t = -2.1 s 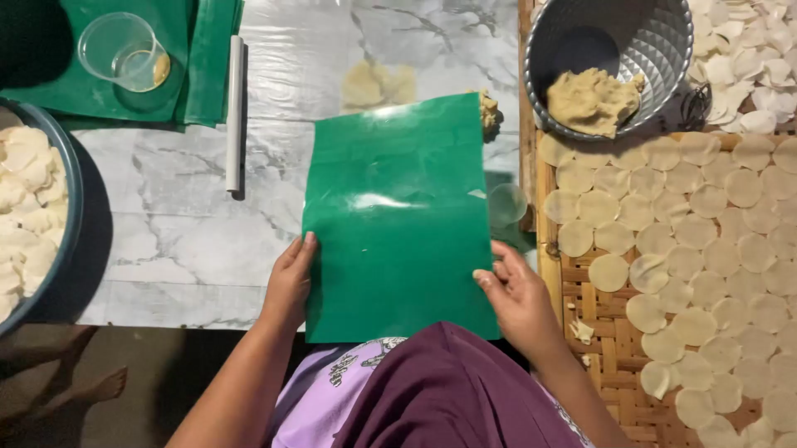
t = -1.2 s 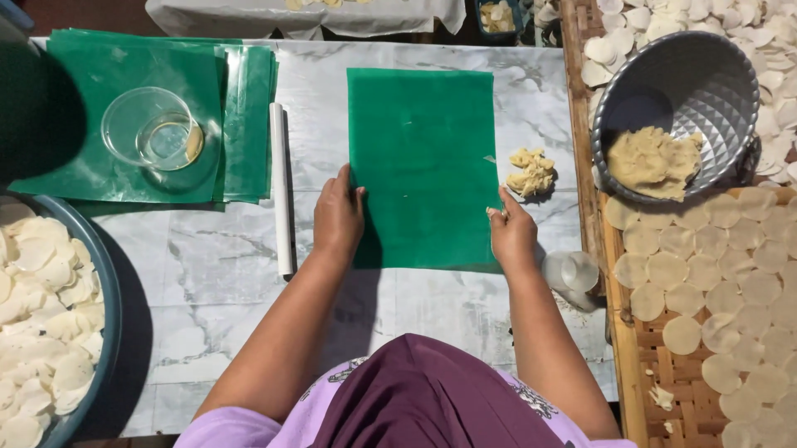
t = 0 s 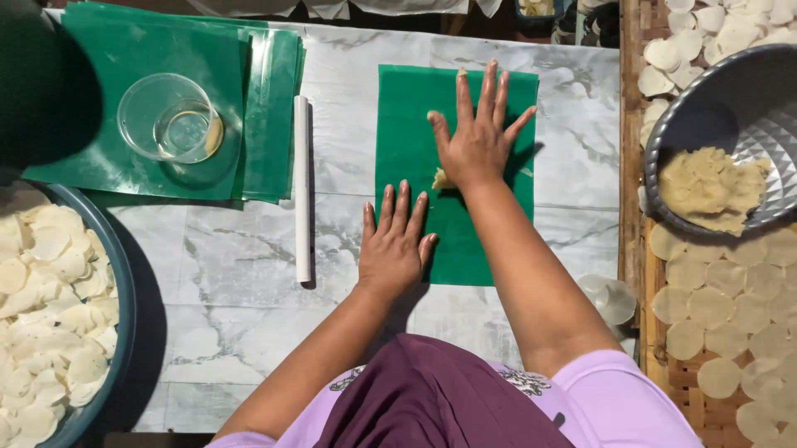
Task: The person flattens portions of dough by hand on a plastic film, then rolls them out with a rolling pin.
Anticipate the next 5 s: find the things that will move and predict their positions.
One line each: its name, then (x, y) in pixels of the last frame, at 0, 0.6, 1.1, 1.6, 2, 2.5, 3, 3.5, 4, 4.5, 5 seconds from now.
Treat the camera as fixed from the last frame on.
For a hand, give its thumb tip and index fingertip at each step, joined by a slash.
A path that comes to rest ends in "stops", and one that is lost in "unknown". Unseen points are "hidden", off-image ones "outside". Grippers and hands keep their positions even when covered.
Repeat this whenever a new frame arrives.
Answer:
portion of yellow dough: (445, 179) (436, 162) (439, 227) (435, 224) (437, 203) (441, 176) (442, 186) stops
white rolling pin: (301, 189) (301, 189) (301, 189) (301, 189) (301, 189) (301, 189) (299, 205) (440, 218) (449, 209) (454, 207) (456, 201)
left hand: (432, 236)/(420, 193) (430, 230)/(418, 190) (429, 231)/(418, 190) (410, 216)/(405, 175) (453, 182)/(438, 152) (455, 185)/(435, 135) (281, 250)/(266, 230) (382, 206)/(391, 186) (402, 188)/(395, 153) (402, 191)/(393, 153) (406, 181)/(395, 145)
right hand: (429, 118)/(459, 76) (434, 132)/(461, 94) (429, 253)/(451, 209) (442, 248)/(441, 206) (439, 240)/(441, 207) (560, 284)/(570, 258) (549, 272)/(576, 248) (476, 213)/(475, 183) (480, 192)/(490, 195) (467, 210)/(501, 173) (455, 209)/(480, 188)

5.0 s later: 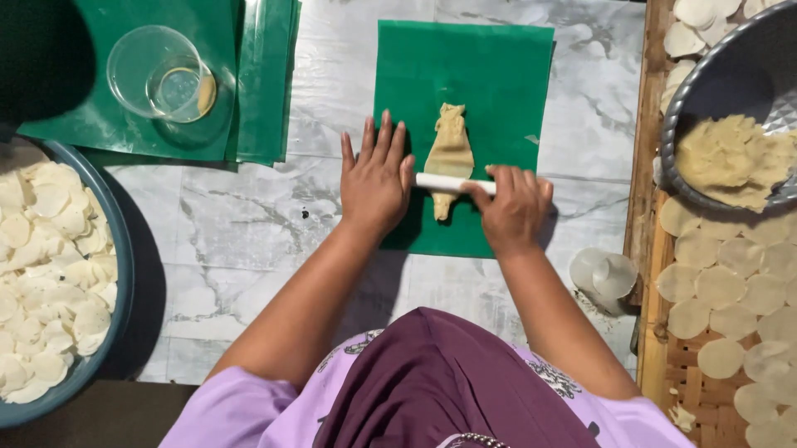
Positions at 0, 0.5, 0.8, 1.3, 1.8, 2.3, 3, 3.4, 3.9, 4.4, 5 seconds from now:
white rolling pin: (455, 184) (462, 135) (457, 157) (463, 166) (460, 160) (477, 158) (468, 186) (457, 164) (459, 159) (460, 200) (455, 192)
left hand: (412, 162)/(401, 124) (416, 111)/(408, 69) (413, 137)/(403, 93) (416, 155)/(407, 114) (415, 109)/(402, 63) (435, 243)/(447, 214) (403, 158)/(398, 110) (408, 131)/(397, 87) (413, 115)/(400, 69) (401, 192)/(412, 170) (415, 168)/(403, 131)
right hand: (462, 192)/(490, 171) (502, 111)/(510, 130) (495, 146)/(509, 127) (484, 169)/(514, 131) (484, 107)/(514, 69) (508, 195)/(516, 178) (496, 204)/(497, 178) (476, 138)/(505, 103) (482, 121)/(515, 84) (503, 209)/(500, 177) (483, 177)/(509, 138)

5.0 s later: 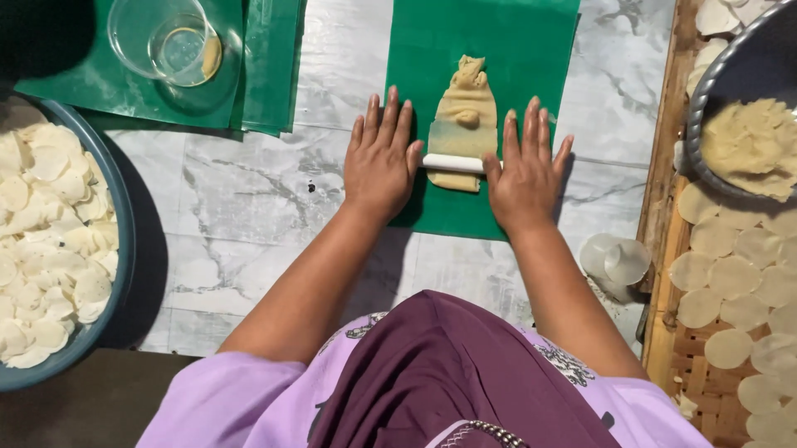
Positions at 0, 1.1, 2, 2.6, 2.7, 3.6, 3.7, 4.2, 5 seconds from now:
white rolling pin: (457, 163) (447, 167) (462, 183) (467, 194) (466, 206) (473, 194) (473, 195) (475, 139) (469, 126)
left hand: (418, 142)/(406, 103) (416, 185)/(416, 145) (409, 145)/(402, 100) (415, 172)/(407, 130) (415, 193)/(410, 155) (410, 190)/(402, 147) (409, 191)/(401, 146) (424, 78)/(409, 31) (424, 52)/(409, 12)
right hand: (486, 153)/(514, 113) (505, 197)/(503, 168) (505, 202)/(495, 172) (491, 211)/(515, 173) (501, 231)/(513, 198) (487, 220)/(517, 178) (485, 225)/(519, 182) (513, 110)/(519, 130) (515, 83)/(518, 115)

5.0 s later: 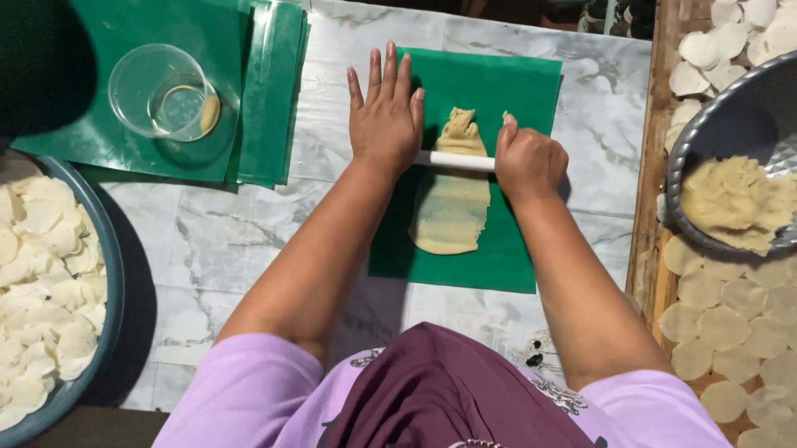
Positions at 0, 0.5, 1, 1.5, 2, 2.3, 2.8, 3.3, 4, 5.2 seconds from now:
white rolling pin: (463, 162) (463, 144) (446, 194) (456, 161) (448, 200) (454, 218) (437, 227) (443, 203) (459, 165) (469, 108)
left hand: (419, 92)/(405, 52) (419, 72)/(401, 28) (398, 205)/(393, 167) (420, 138)/(407, 99) (413, 162)/(395, 118) (410, 205)/(400, 167) (390, 235)/(373, 195) (397, 203)/(381, 162) (423, 123)/(413, 78) (431, 47)/(417, 7)
right hand: (508, 121)/(512, 150) (491, 88)/(530, 48) (474, 225)/(494, 187) (489, 138)/(517, 105) (490, 155)/(517, 125) (486, 212)/(498, 179) (466, 235)/(494, 196) (464, 221)/(491, 182) (494, 131)/(520, 93) (501, 50)/(535, 11)

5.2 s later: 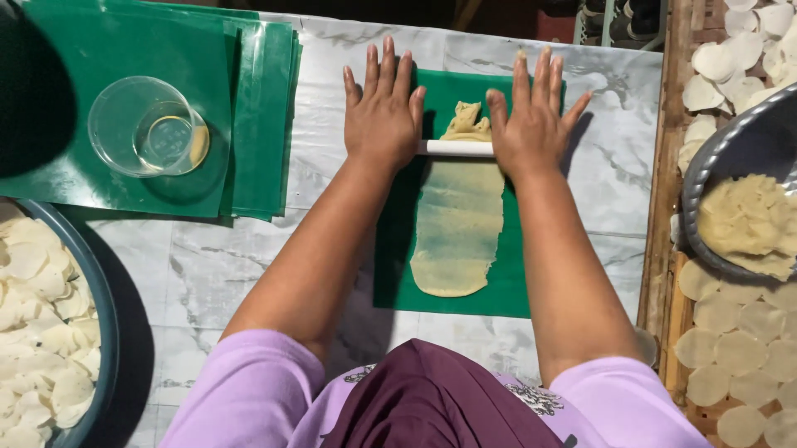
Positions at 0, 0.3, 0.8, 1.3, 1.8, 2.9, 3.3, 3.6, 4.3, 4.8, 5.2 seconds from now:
portion of yellow dough: (460, 204) (460, 204) (455, 217) (455, 228) (457, 219) stops
white rolling pin: (460, 148) (459, 162) (464, 211) (566, 142) (556, 76) (464, 175) (466, 159) (470, 170) (466, 179) (464, 161) (464, 152)
left hand: (420, 91)/(404, 51) (426, 121)/(413, 76) (462, 130)/(464, 116) (436, 209)/(459, 185) (486, 118)/(503, 66) (415, 171)/(404, 129) (429, 132)/(412, 92) (428, 157)/(420, 122) (422, 133)/(407, 91) (424, 135)/(415, 90) (417, 125)/(403, 79)
right hand: (489, 93)/(521, 54) (486, 127)/(514, 84) (507, 242)/(505, 220) (603, 203)/(615, 182) (561, 145)/(574, 121) (480, 189)/(507, 145) (489, 142)/(522, 105) (491, 191)/(500, 158) (493, 157)/(507, 180) (499, 149)/(527, 112) (489, 147)/(530, 106)

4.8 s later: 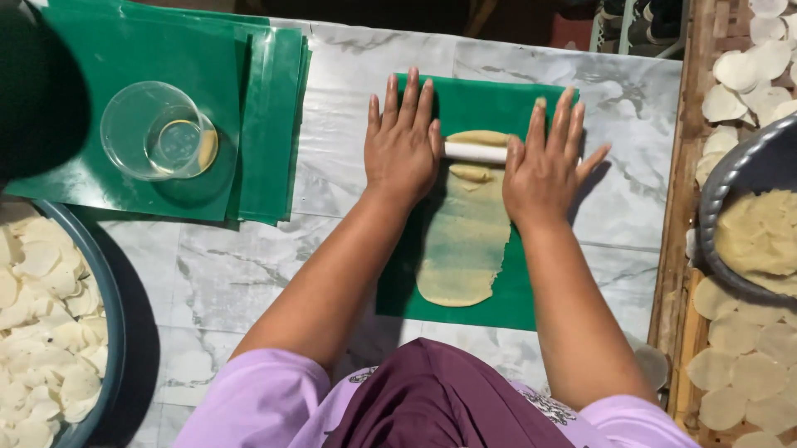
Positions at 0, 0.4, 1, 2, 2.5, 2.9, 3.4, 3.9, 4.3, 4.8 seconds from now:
white rolling pin: (477, 153) (477, 144) (474, 170) (473, 135) (473, 202) (472, 139) (474, 175) (474, 159) (473, 129) (474, 136)
left hand: (436, 127)/(428, 81) (429, 117)/(416, 70) (424, 139)/(419, 102) (427, 85)/(412, 38) (425, 203)/(417, 159) (430, 74)/(415, 32) (429, 160)/(427, 118) (434, 138)/(424, 94) (434, 82)/(420, 38) (431, 112)/(423, 64)
right hand: (512, 142)/(542, 104) (503, 140)/(545, 97) (501, 178)/(509, 142) (502, 98)/(536, 56) (493, 234)/(535, 188) (505, 84)/(530, 47) (495, 177)/(535, 136) (495, 152)/(529, 104) (501, 93)/(533, 53) (495, 134)/(540, 91)

